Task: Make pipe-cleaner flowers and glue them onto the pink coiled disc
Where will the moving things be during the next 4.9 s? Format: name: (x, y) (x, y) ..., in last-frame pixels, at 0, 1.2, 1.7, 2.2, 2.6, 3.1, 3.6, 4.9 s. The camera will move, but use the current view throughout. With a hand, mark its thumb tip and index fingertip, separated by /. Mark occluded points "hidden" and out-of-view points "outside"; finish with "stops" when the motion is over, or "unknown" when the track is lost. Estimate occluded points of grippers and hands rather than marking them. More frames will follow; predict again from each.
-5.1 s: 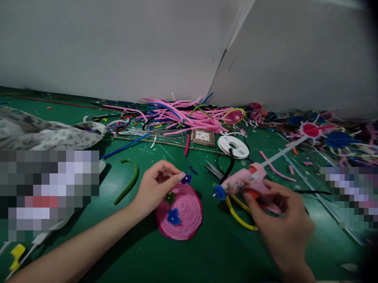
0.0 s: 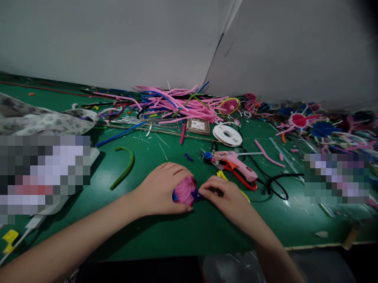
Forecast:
dark blue pipe-cleaner flower: (196, 195) (183, 202) (182, 201) (182, 204) (183, 204) hidden hidden (180, 201)
pink coiled disc: (182, 192) (173, 192) (174, 192) (175, 192) (175, 192) (174, 192) (166, 184) (168, 187)
left hand: (191, 211)/(196, 179) (180, 206)/(198, 183) (178, 206)/(198, 183) (177, 202)/(197, 185) (176, 206)/(198, 186) (179, 206)/(189, 192) (181, 206)/(184, 203) (181, 206)/(191, 200)
right hand: (200, 189)/(200, 195) (188, 197)/(190, 200) (198, 211)/(189, 203) (198, 217)/(190, 211) (202, 214)/(193, 207) (202, 194)/(185, 178) (191, 205)/(187, 195) unknown

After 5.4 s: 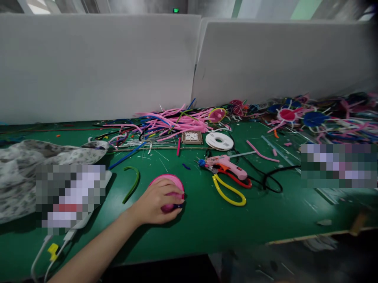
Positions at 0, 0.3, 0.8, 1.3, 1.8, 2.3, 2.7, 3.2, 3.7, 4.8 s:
left hand: (180, 210)/(186, 204) (180, 211)/(185, 205) (179, 212)/(184, 206) (179, 219)/(189, 199) (183, 203)/(189, 200) (186, 202)/(187, 199) (181, 203)/(184, 200) (183, 211)/(183, 199) (186, 202)/(186, 196) (141, 129)/(140, 124)

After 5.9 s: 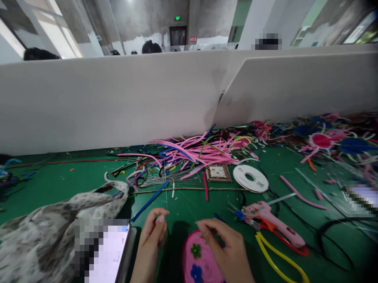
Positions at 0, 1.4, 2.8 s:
dark blue pipe-cleaner flower: outside outside (208, 254)
pink coiled disc: (202, 260) (205, 270) (202, 226)
left hand: (165, 213)/(166, 214) outside/(193, 246) (191, 218)/(181, 196)
right hand: (201, 228)/(195, 230) (241, 272)/(235, 260) (227, 210)/(231, 203)

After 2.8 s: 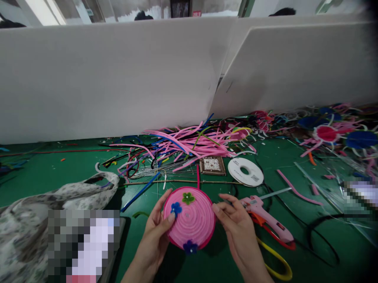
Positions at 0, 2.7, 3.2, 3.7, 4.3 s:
dark blue pipe-cleaner flower: (190, 248) (225, 271) (212, 245) (190, 207) (193, 211)
pink coiled disc: (189, 219) (235, 248) (220, 224) (195, 192) (196, 193)
right hand: (214, 205)/(220, 196) outside/(251, 240) (226, 249)/(234, 215) (197, 207)/(203, 191) (197, 209)/(205, 194)

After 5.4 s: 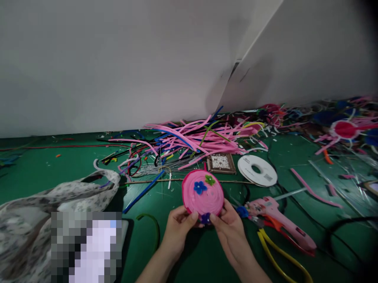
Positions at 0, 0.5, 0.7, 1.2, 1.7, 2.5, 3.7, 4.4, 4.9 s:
dark blue pipe-cleaner flower: (206, 219) (192, 226) (195, 230) (188, 235) (190, 237) (192, 239) (185, 258) (186, 254) (183, 255)
pink coiled disc: (203, 196) (194, 204) (199, 207) (197, 212) (199, 215) (199, 215) (205, 240) (203, 234) (204, 237)
left hand: (198, 213)/(200, 211) (191, 206)/(191, 202) (195, 210)/(195, 207) (197, 212)/(192, 199) (199, 217)/(194, 201) (201, 220)/(195, 202) (205, 235)/(204, 226) (202, 229)/(200, 216) (202, 229)/(200, 218)
right hand: (209, 212)/(212, 193) (202, 221)/(203, 198) (214, 211)/(207, 203) (204, 218)/(201, 207) (203, 218)/(200, 203) (201, 223)/(206, 196) (215, 212)/(220, 223) (215, 208)/(213, 214) (217, 212)/(214, 215)

